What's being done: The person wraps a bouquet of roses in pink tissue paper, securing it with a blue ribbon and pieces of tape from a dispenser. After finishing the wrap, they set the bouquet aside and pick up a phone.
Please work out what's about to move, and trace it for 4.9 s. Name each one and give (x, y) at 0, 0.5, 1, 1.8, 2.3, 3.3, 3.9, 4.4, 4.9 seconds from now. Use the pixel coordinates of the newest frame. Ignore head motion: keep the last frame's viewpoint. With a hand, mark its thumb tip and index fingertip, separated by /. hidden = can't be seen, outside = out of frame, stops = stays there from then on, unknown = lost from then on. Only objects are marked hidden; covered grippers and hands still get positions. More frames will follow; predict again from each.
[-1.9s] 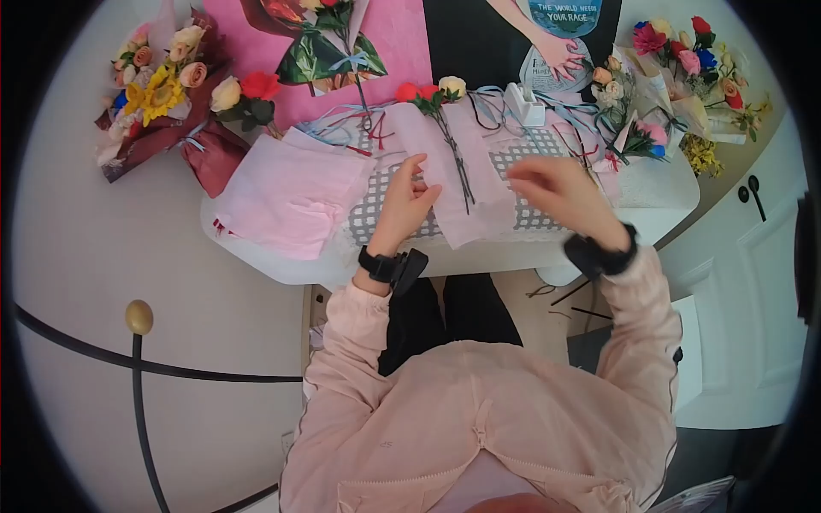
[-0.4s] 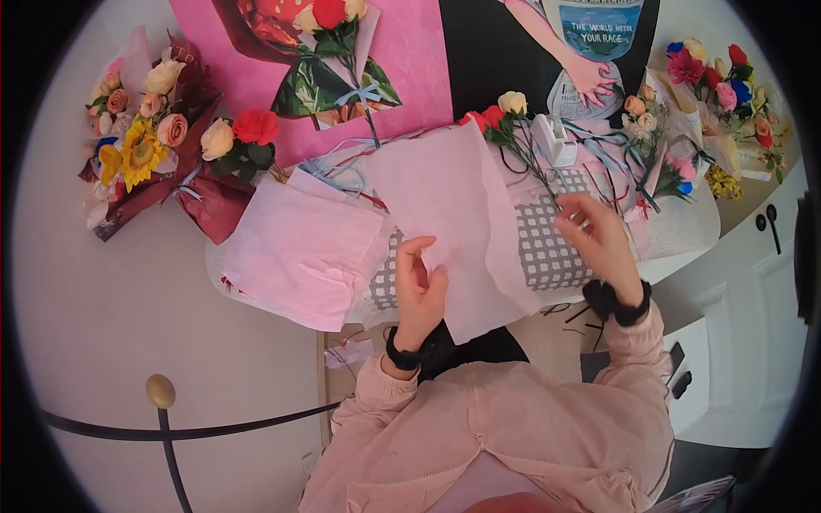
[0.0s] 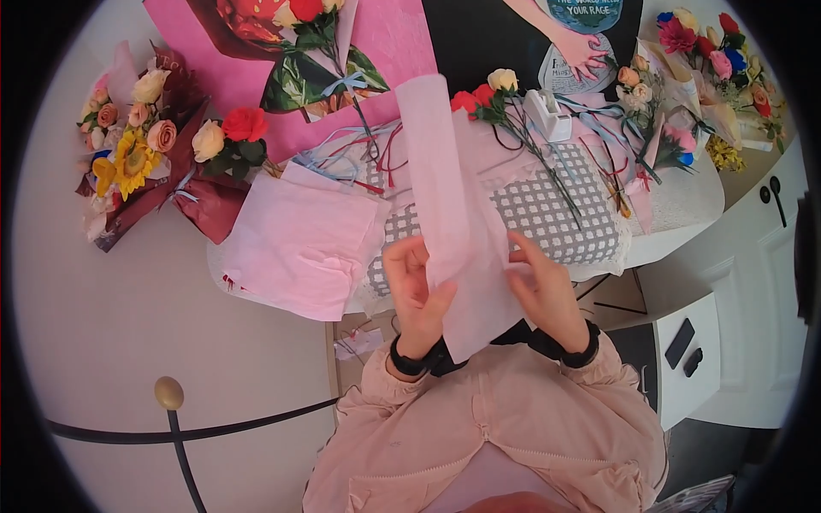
bunch of red and cream roses: (517, 128) (517, 128) (517, 128) (517, 128) (517, 128) (576, 73) (499, 121) (474, 145) (475, 151)
pink tissue paper sheet: (459, 224) (472, 191) (455, 175) (471, 205) (470, 199) (470, 199) (470, 204) (473, 210) (474, 218)
left hand: (451, 285)/(417, 235) (435, 264)/(416, 213) (413, 237)/(415, 236) (466, 245)/(432, 207) (459, 244)/(440, 211) (456, 276)/(480, 249) (458, 276)/(488, 254) (458, 280)/(487, 259) (458, 286)/(488, 265)
right hand: (506, 278)/(513, 237) (570, 214)/(573, 235) (566, 167)/(571, 194) (578, 179)/(583, 178) (542, 196)/(546, 188) (594, 126)/(596, 130) (496, 141)/(506, 146) (476, 165)/(481, 168) (480, 165)/(483, 154)

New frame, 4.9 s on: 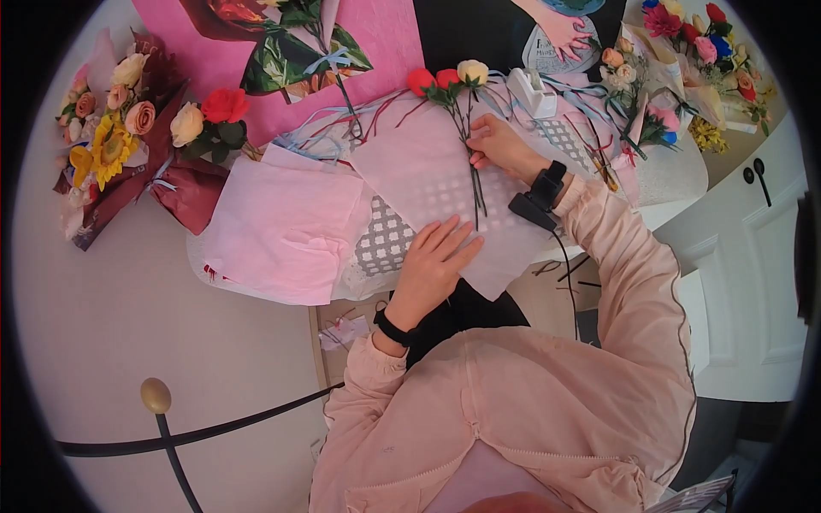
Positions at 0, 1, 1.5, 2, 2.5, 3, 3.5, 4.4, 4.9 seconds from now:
bunch of red and cream roses: (462, 126) (466, 128) (466, 128) (466, 128) (466, 128) (466, 128) (463, 124) (476, 116) (487, 116)
pink tissue paper sheet: (462, 192) (470, 188) (474, 189) (470, 188) (473, 187) (466, 187) (470, 189) (473, 193) (490, 201)
left hand: (450, 261)/(481, 238) (481, 278)/(496, 264) (410, 222)/(395, 195) (396, 197)/(387, 166) (402, 210)/(402, 192) (461, 285)/(487, 263) (452, 276)/(471, 259) (449, 277)/(463, 269) (430, 266)/(420, 269)
right hand: (467, 140)/(469, 129) (502, 220)/(486, 193) (496, 230)/(480, 194) (486, 231)/(474, 189) (495, 194)/(485, 167) (514, 178)/(507, 172) (474, 162)/(482, 169) (489, 158)/(494, 163) (532, 172)/(538, 176)

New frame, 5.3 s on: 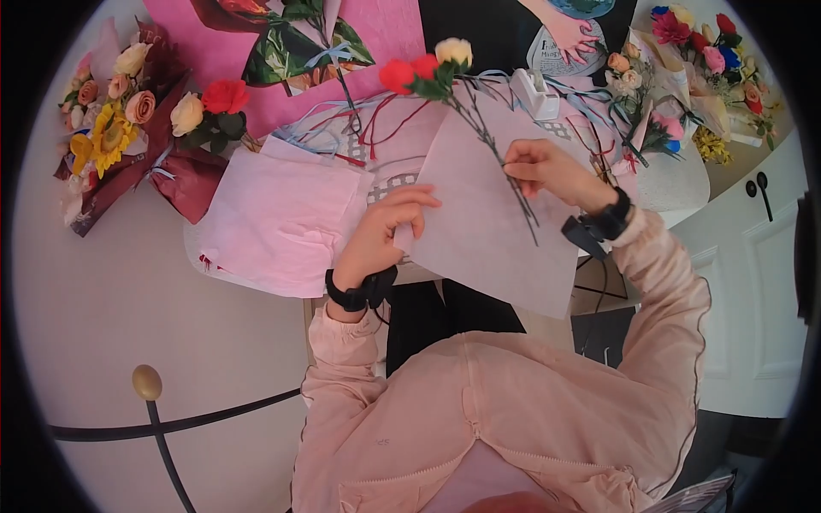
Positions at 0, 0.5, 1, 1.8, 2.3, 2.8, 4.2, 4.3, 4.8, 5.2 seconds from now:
pink tissue paper sheet: (494, 205) (481, 201) (474, 206) (472, 205) (471, 208) (482, 204) stops
left hand: (409, 233)/(410, 233) (377, 231)/(392, 222) (361, 215)/(355, 191) (373, 206)/(367, 170) (384, 196)/(371, 176) (447, 204)/(446, 195) (469, 234)/(465, 197) (460, 231)/(458, 199) (408, 184)/(426, 158) (427, 150)/(448, 145)
right hand: (506, 169)/(512, 174) (486, 172)/(490, 176) (493, 198)/(480, 175) (465, 224)/(447, 195) (450, 225)/(425, 197) (453, 230)/(446, 208) (479, 214)/(459, 191) (473, 222)/(458, 196) (470, 229)/(459, 202) (470, 229)/(458, 201)

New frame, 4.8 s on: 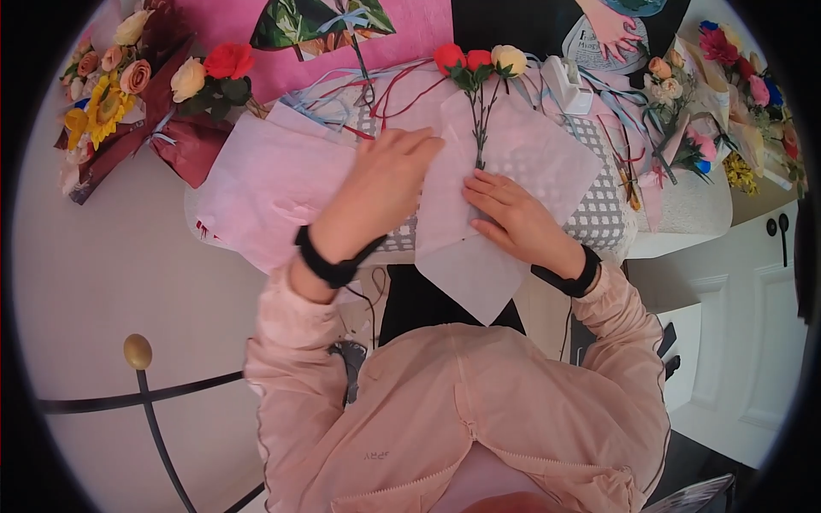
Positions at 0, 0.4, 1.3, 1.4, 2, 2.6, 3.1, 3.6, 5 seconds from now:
left hand: (415, 170)/(439, 143) (442, 133)/(465, 129) (455, 206)/(474, 185) (460, 213)/(479, 191) (466, 218)/(481, 192) (468, 218)/(479, 192) (467, 218)/(479, 191) (467, 217)/(481, 191) (474, 226)/(482, 190)
right hand: (478, 224)/(471, 193) (478, 225)/(470, 193) (482, 219)/(480, 188) (495, 217)/(493, 185) (578, 161)/(585, 162) (558, 167)/(568, 150) (568, 182)/(567, 163) (558, 196)/(573, 163) (552, 218)/(544, 196)

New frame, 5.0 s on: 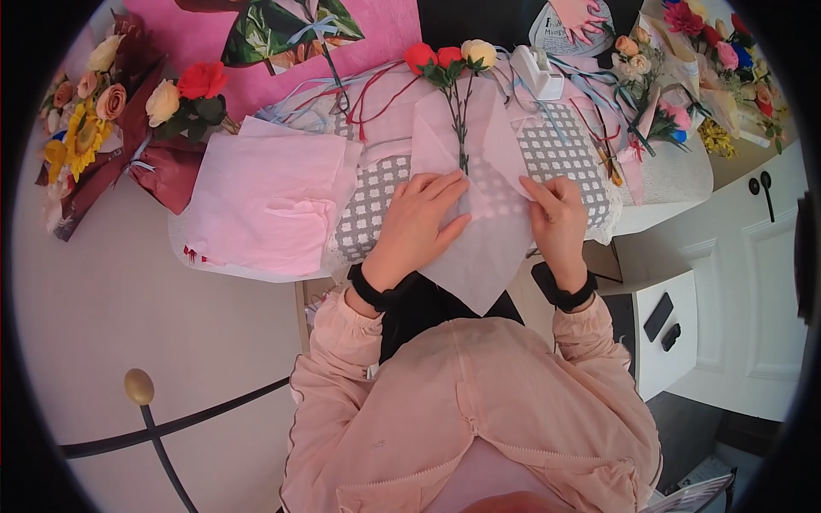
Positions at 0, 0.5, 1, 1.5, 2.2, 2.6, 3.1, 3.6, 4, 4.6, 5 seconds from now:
right hand: (538, 202)/(527, 181) (529, 209)/(515, 193) (528, 214)/(520, 188) (572, 86)/(558, 82) (459, 76)/(453, 68) (456, 77)/(448, 67) (453, 70)/(451, 68) (557, 141)/(551, 137) (535, 172)/(538, 144) (519, 196)/(508, 178) (519, 205)/(509, 190)

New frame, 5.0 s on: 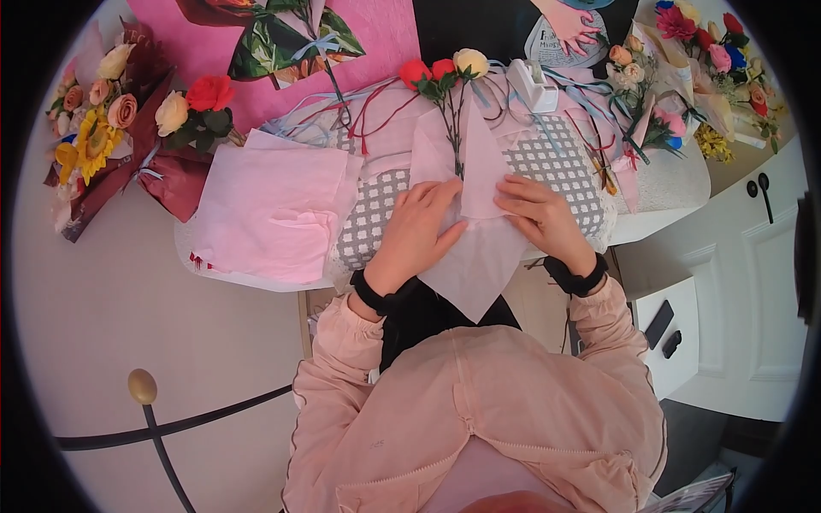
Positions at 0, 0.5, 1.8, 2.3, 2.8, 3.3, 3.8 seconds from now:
left hand: (459, 224)/(460, 189) (459, 228)/(471, 202) (458, 226)/(469, 200) (457, 227)/(467, 199) (453, 227)/(460, 200) (440, 294)/(465, 278) (438, 239)/(445, 228)
right hand: (513, 216)/(503, 201) (520, 161)/(492, 139) (463, 91)/(466, 91) (503, 195)/(480, 171) (491, 239)/(473, 201) (489, 236)/(467, 206) (500, 223)/(469, 206)

